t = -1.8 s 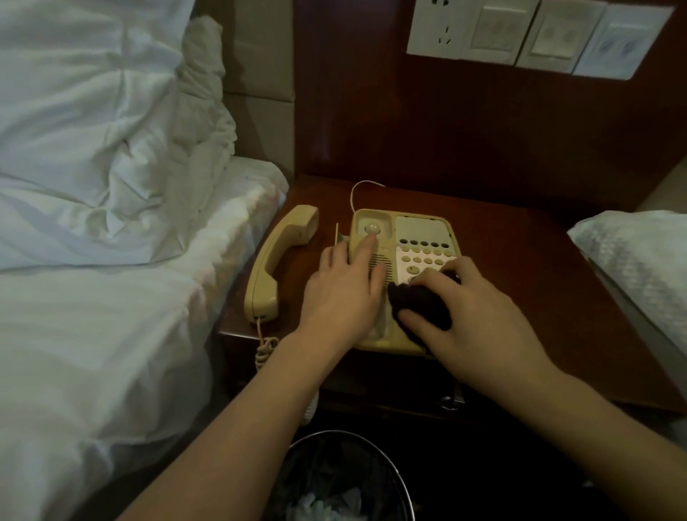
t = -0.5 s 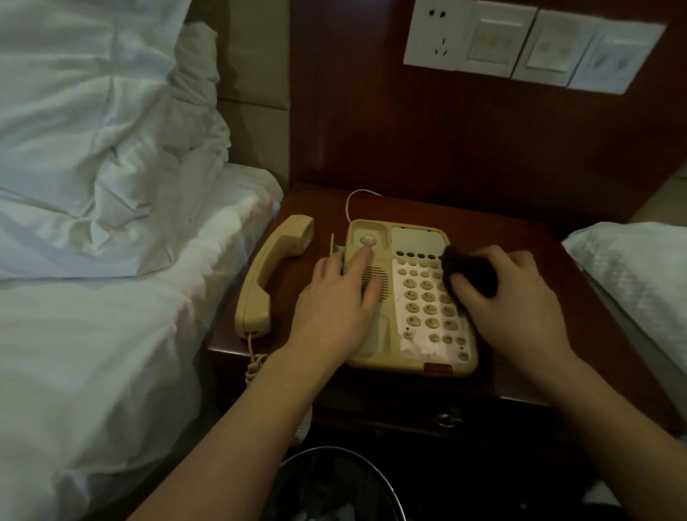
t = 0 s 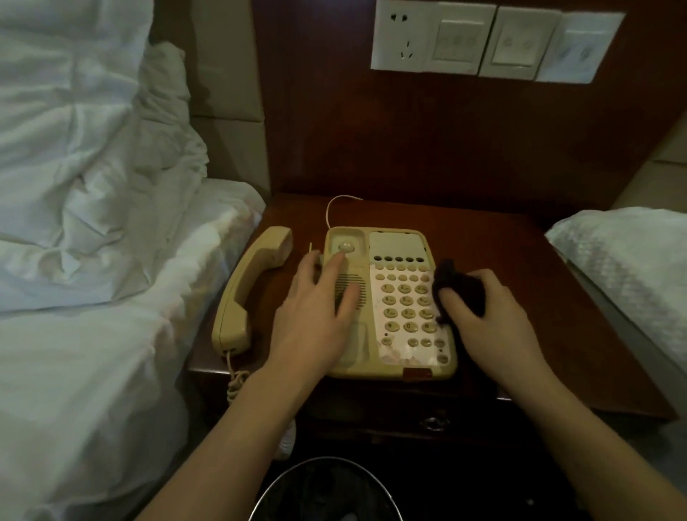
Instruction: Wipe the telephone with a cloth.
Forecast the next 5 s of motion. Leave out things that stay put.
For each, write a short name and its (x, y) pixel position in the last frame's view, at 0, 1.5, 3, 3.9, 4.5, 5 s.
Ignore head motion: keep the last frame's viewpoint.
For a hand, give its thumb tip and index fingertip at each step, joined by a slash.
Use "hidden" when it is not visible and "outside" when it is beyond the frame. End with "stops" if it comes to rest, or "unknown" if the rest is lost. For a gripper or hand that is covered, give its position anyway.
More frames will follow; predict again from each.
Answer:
beige telephone base: (382, 301) (378, 282) (307, 268) (317, 267) (309, 309) (314, 293)
dark cloth: (459, 292) (450, 243) (337, 200) (366, 175) (260, 249) (294, 224)
left hand: (358, 279)/(340, 241) (405, 204)/(380, 208) (354, 261)/(339, 228) (328, 262)/(304, 219) (301, 275)/(288, 261) (301, 278)/(283, 248)
right hand: (439, 288)/(452, 284) (443, 235)/(432, 208) (322, 211)/(328, 197) (352, 179)/(361, 173) (251, 281)/(260, 249) (285, 247)/(291, 221)

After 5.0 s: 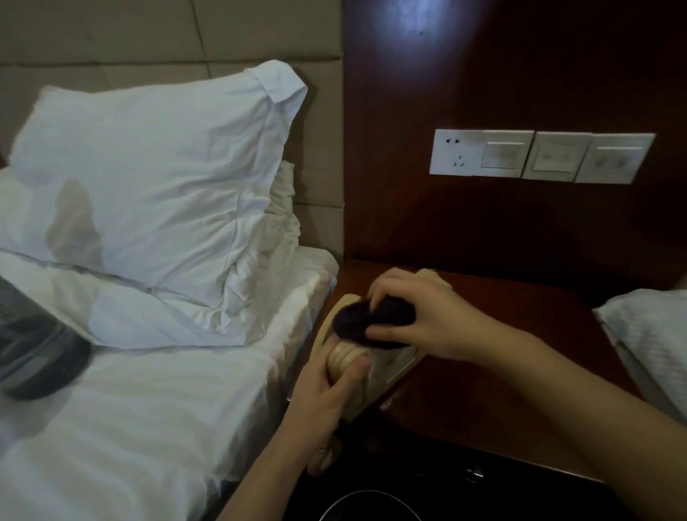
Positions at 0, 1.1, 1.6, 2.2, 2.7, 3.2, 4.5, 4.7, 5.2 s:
beige telephone base: (382, 363) (430, 342) (417, 351) (417, 359) (427, 354) (421, 338) (413, 360) (420, 357) (422, 364)
dark cloth: (372, 320) (487, 275) (523, 295) (442, 275) (456, 270) (490, 286) (483, 329) (485, 330) (481, 324)
left hand: (375, 354)/(363, 329) (450, 334)/(426, 303) (436, 337)/(399, 315) (436, 316)/(415, 295) (431, 316)/(412, 290) (438, 273)/(412, 279) (395, 265)/(393, 287) (405, 280)/(397, 293) (394, 313)/(390, 298)
right hand: (366, 334)/(371, 318) (465, 269)/(474, 266) (516, 275)/(510, 275) (418, 277)/(429, 267) (432, 269)/(444, 264) (480, 274)/(478, 271) (496, 314)/(486, 305) (491, 315)/(490, 307) (472, 318)/(478, 304)

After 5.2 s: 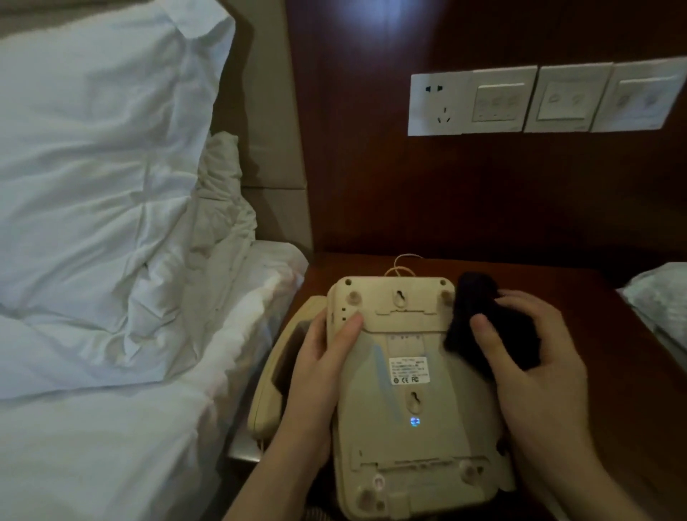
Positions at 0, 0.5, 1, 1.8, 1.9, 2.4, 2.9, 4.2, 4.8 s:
beige telephone base: (411, 392) (416, 382) (428, 384) (425, 391) (428, 385) (432, 386) (432, 387) (433, 373) (423, 379)
dark cloth: (494, 327) (436, 304) (421, 299) (420, 287) (451, 281) (466, 291) (503, 277) (494, 319) (473, 342)
left hand: (365, 320)/(361, 298) (369, 307)/(374, 296) (385, 309)/(382, 287) (394, 319)/(384, 286) (389, 316)/(380, 289) (386, 317)/(383, 297) (385, 318)/(384, 298) (387, 318)/(381, 294) (387, 307)/(375, 283)
right hand: (480, 319)/(486, 297) (421, 308)/(413, 289) (398, 299)/(392, 276) (393, 270)/(402, 258) (426, 273)/(432, 256) (440, 290)/(435, 274) (481, 258)/(495, 224) (473, 306)/(482, 297) (454, 341)/(462, 310)

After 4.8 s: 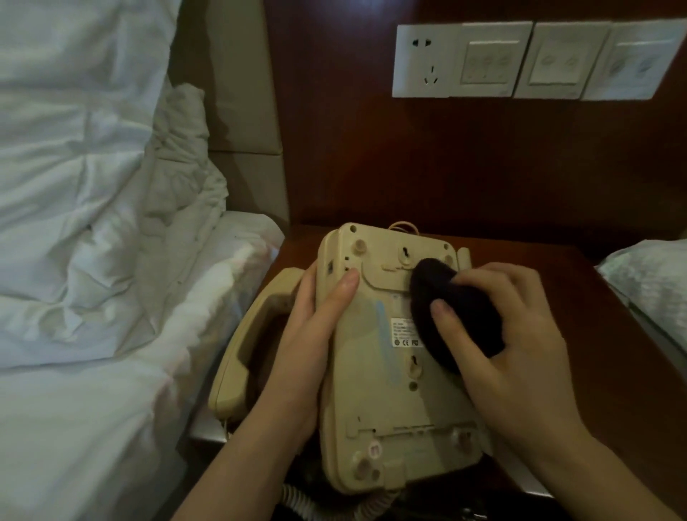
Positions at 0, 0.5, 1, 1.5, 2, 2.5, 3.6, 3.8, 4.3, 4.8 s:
beige telephone base: (401, 354) (393, 356) (382, 355) (380, 365) (383, 371) (385, 360) (391, 346) (389, 343) (383, 343) (381, 343)
dark cloth: (456, 314) (404, 358) (381, 326) (384, 346) (398, 346) (404, 340) (456, 362) (390, 408) (398, 384) (390, 331)
left hand: (364, 276)/(352, 252) (346, 275)/(351, 255) (342, 277)/(342, 251) (341, 295)/(342, 272) (336, 302)/(336, 276) (337, 295)/(339, 272) (385, 332)/(330, 269) (372, 325)/(329, 270) (374, 319)/(326, 267) (332, 287)/(330, 256)
right hand: (436, 312)/(445, 280) (370, 361)/(379, 343) (344, 320)/(350, 305) (346, 341)/(360, 328) (366, 334)/(384, 334) (372, 335)/(387, 328) (427, 351)/(452, 355) (354, 403)/(381, 401) (358, 376)/(379, 370) (348, 314)/(365, 302)

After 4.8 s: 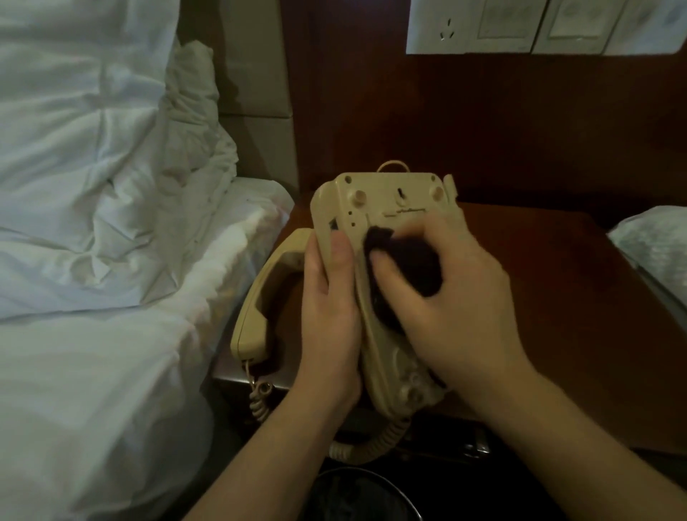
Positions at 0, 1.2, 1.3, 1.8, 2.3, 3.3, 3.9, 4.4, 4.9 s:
beige telephone base: (395, 288) (400, 269) (400, 268) (390, 279) (409, 260) (382, 266) (375, 264) (380, 265) (372, 267)
dark cloth: (406, 271) (453, 293) (473, 296) (465, 303) (495, 308) (438, 334) (464, 320) (406, 325) (407, 331)
left hand: (350, 230)/(345, 209) (420, 301)/(336, 218) (412, 293)/(336, 222) (407, 298)/(341, 246) (423, 281)/(358, 215) (376, 293)/(343, 228) (371, 297)/(333, 225) (372, 264)/(333, 225) (369, 274)/(324, 228)
right hand: (366, 255)/(382, 245) (443, 251)/(436, 257) (449, 264)/(451, 268) (440, 277)/(456, 251) (475, 283)/(472, 268) (416, 343)/(405, 326) (445, 326)/(447, 302) (394, 344)/(382, 299) (389, 339)/(372, 314)

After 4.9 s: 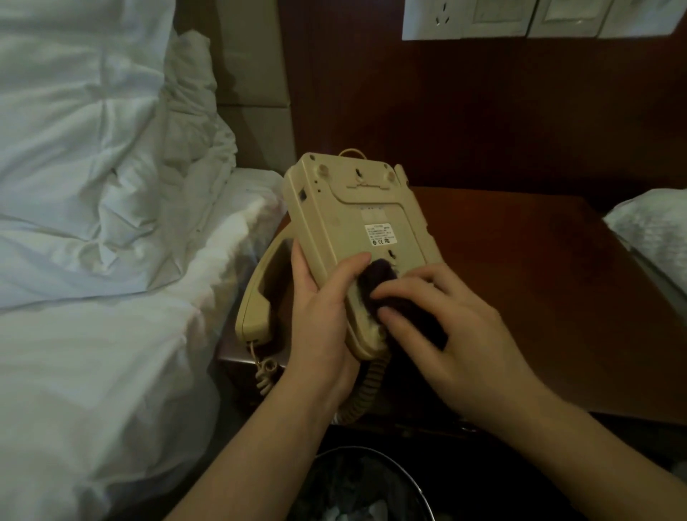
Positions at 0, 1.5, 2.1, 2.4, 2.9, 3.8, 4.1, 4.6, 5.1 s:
beige telephone base: (370, 250) (359, 247) (353, 246) (348, 247) (380, 254) (412, 263) (440, 269) (398, 271) (405, 271)
dark cloth: (404, 309) (412, 328) (407, 318) (409, 304) (427, 311) (548, 308) (595, 296) (525, 256) (477, 183)
left hand: (367, 257)/(323, 214) (363, 252)/(317, 215) (357, 256)/(312, 217) (349, 258)/(306, 223) (363, 266)/(341, 219) (380, 252)/(376, 243) (428, 243)/(395, 230) (410, 176)/(404, 161) (429, 124)/(428, 150)
right hand: (386, 316)/(371, 294) (386, 321)/(380, 312) (381, 319)/(377, 310) (389, 304)/(388, 295) (409, 319)/(403, 303) (517, 270)/(494, 254) (554, 276)/(521, 242) (471, 237)/(454, 207) (439, 190)/(444, 153)

